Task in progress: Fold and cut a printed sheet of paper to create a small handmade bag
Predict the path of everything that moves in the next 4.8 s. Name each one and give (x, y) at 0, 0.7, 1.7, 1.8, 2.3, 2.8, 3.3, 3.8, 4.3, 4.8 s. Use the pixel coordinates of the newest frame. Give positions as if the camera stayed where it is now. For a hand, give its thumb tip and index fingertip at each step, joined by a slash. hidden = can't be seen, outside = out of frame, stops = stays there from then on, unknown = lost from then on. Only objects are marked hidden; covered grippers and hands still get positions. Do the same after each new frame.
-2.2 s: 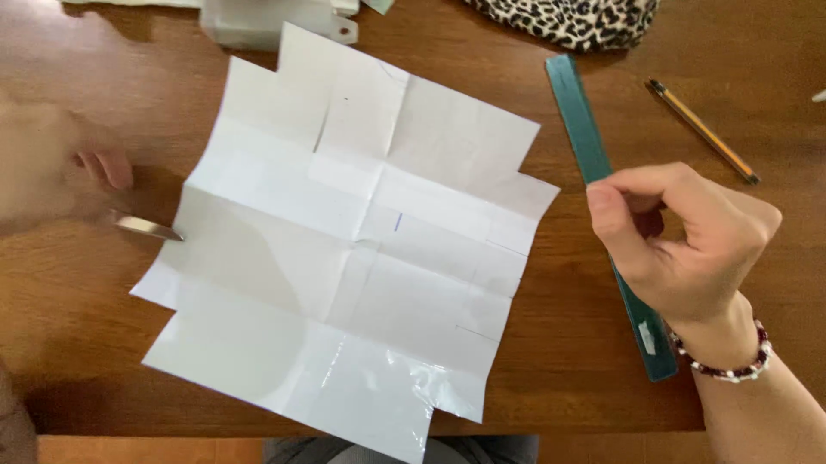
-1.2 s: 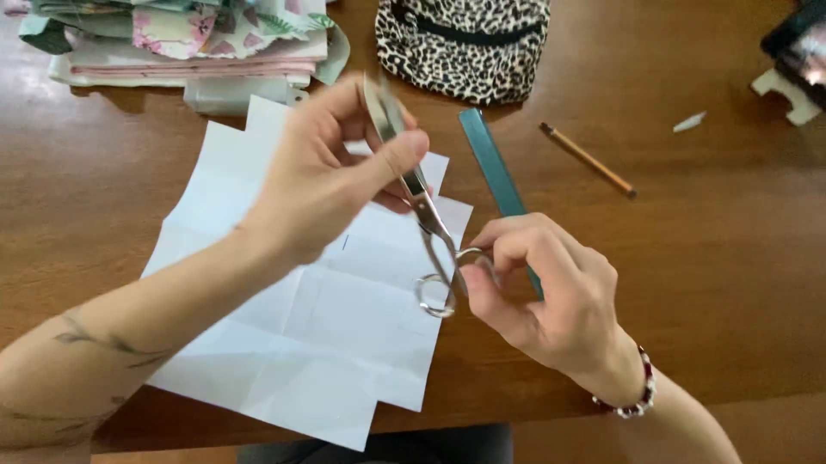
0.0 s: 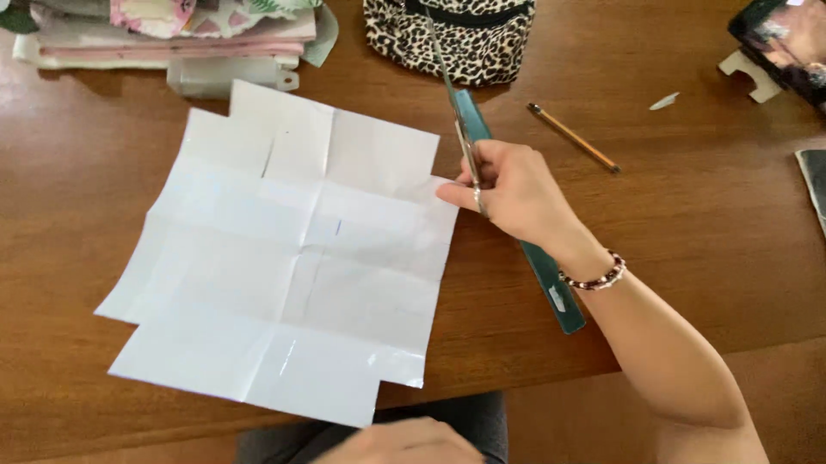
white paper pattern with printed back: (294, 251) (424, 184) (412, 192) (419, 194) (399, 197) (391, 199) stops
silver metal scissors: (461, 129) (652, 297) (498, 419) (496, 411) (477, 378) (477, 375) (477, 373) (473, 369) stops
left hand: (585, 458)/(606, 435) (416, 287)/(437, 276) (439, 287)/(437, 256) (439, 290)/(443, 270) (429, 288)/(437, 282) (430, 291)/(439, 284) (428, 291)/(437, 287) (427, 291)/(436, 279) stops
right hand: (448, 195)/(482, 187) (522, 296)/(559, 313) (494, 448)/outside (480, 448)/outside (456, 430)/(463, 443) (453, 421)/(463, 438) (448, 418)/(462, 435) (449, 409)/(460, 433) (450, 406)/(459, 432) (448, 402)/(461, 432)

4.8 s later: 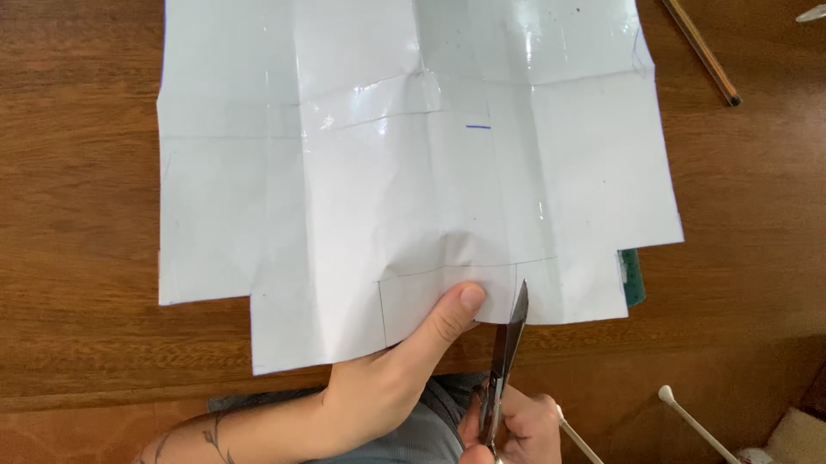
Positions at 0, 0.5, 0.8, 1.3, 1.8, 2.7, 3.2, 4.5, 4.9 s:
white paper pattern with printed back: (417, 131) (428, 130) (434, 127) (440, 124) (441, 125) (437, 123) (409, 167) (458, 148) (454, 362)
silver metal scissors: (498, 375) (498, 376) (497, 377) (497, 378) (495, 380) (657, 356) (725, 231) (662, 197) (662, 197)
left hand: (471, 288)/(479, 262) (475, 287)/(479, 252) (480, 285)/(487, 273) (482, 282)/(489, 268) (483, 284)/(493, 266) (502, 350)/(500, 266) outside (367, 302)/(421, 306) outside
right hand: (478, 451)/(474, 453) (482, 449)/(474, 451) (487, 448)/(473, 448) (485, 442)/(471, 451) (485, 451)/(477, 453) (583, 424)/(573, 411) (668, 278)/(709, 287) outside/(721, 307) (537, 383)/(617, 387)

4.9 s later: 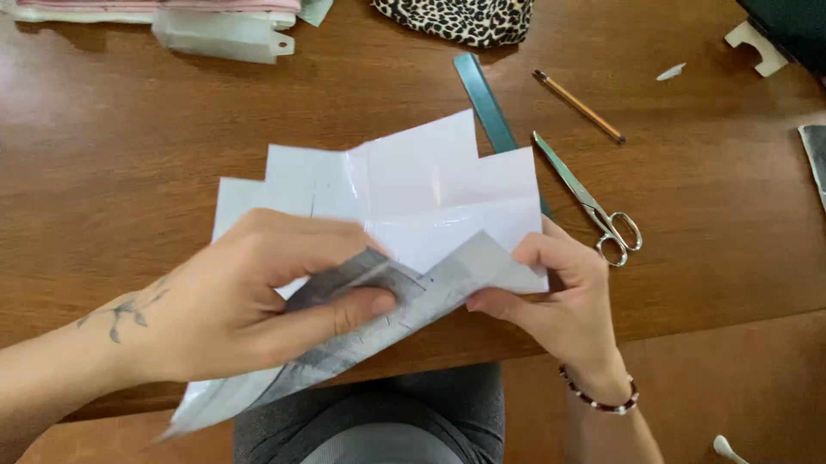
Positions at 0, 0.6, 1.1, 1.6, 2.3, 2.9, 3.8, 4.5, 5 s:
white paper pattern with printed back: (387, 251) (359, 247) (342, 216) (347, 195) (312, 239) (299, 249) (295, 250) (285, 251) (287, 248)
left hand: (386, 303)/(397, 292) (327, 158)/(307, 194) (292, 148)/(305, 139) (323, 181)/(304, 145) (315, 211)/(331, 176) (318, 189)/(282, 205) (314, 179)/(310, 201) (313, 180)/(310, 205) (309, 184)/(314, 202)
right hand: (464, 299)/(513, 292) (502, 137)/(528, 56) (358, 199)/(351, 164) (357, 194)/(365, 165) (401, 188)/(421, 210) (404, 205)/(406, 211) (400, 196)/(412, 209) (396, 196)/(417, 207) (390, 190)/(418, 206)

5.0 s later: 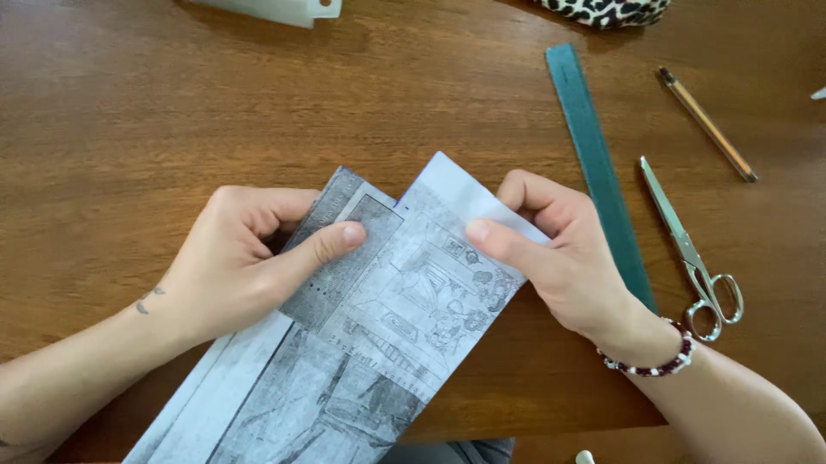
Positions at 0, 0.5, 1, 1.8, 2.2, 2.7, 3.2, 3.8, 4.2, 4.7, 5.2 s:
left hand: (358, 231)/(366, 243) (353, 229)/(369, 234) (356, 236)/(372, 241) (351, 230)/(361, 240) (352, 228)/(359, 243) (354, 231)/(364, 240) (356, 233)/(362, 247) (357, 233)/(353, 254) (356, 234)/(360, 246) (376, 248)/(346, 276) (376, 251)/(334, 278)
right hand: (471, 225)/(513, 243) (465, 223)/(517, 233) (464, 228)/(509, 233) (458, 220)/(485, 224) (456, 220)/(486, 224) (461, 222)/(490, 225) (462, 222)/(490, 226) (461, 223)/(490, 226) (459, 223)/(482, 228) (436, 219)/(438, 214) (436, 198)/(436, 208)

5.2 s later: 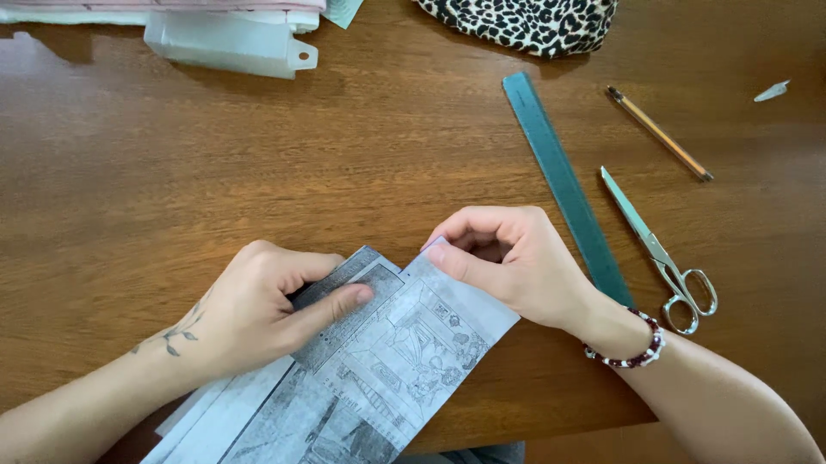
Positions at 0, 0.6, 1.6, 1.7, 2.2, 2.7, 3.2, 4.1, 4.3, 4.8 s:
white paper pattern with printed back: (338, 389) (339, 387) (338, 390) (337, 390) (338, 390) (333, 386) (326, 359) (267, 297) (411, 239) (431, 236)
left hand: (367, 296)/(324, 317) (367, 294)/(321, 315) (366, 295)/(314, 315) (366, 296)/(318, 316) (365, 296)/(313, 315) (362, 292)/(331, 316) (310, 241)/(323, 250) (272, 219)/(266, 214) (296, 212)/(294, 214) (401, 203)/(396, 233)
right hand: (428, 255)/(427, 264) (428, 252)/(426, 261) (427, 254)/(423, 263) (427, 253)/(424, 262) (428, 253)/(426, 262) (434, 258)/(427, 254) (459, 228)/(469, 208) (444, 282)/(443, 253) (443, 278)/(439, 248) (440, 279)/(448, 266)

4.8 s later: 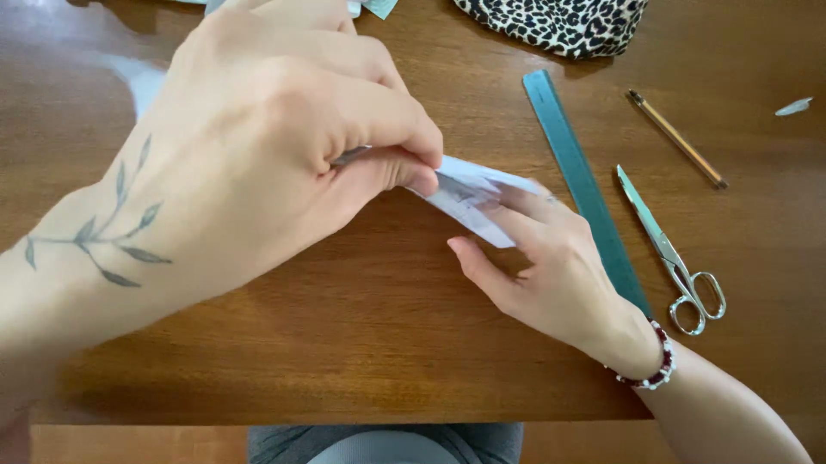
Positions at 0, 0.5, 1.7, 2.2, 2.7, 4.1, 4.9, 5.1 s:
white paper pattern with printed back: (452, 191) (465, 178) (421, 125) (389, 143) (440, 151) (410, 158) (439, 189) (431, 174)
left hand: (429, 147)/(423, 170) (456, 173)/(448, 216) (381, 125)/(371, 131) (366, 87)/(349, 93) (423, 117)/(400, 126) (389, 98)/(403, 122) (439, 115)/(446, 137) (430, 110)/(436, 129)
right hand: (456, 241)/(464, 230) (447, 281)/(440, 232) (515, 217)/(516, 182) (508, 184)/(490, 182) (493, 180)/(484, 178) (498, 185)/(515, 147) (480, 204)/(496, 189) (512, 188)/(527, 182)

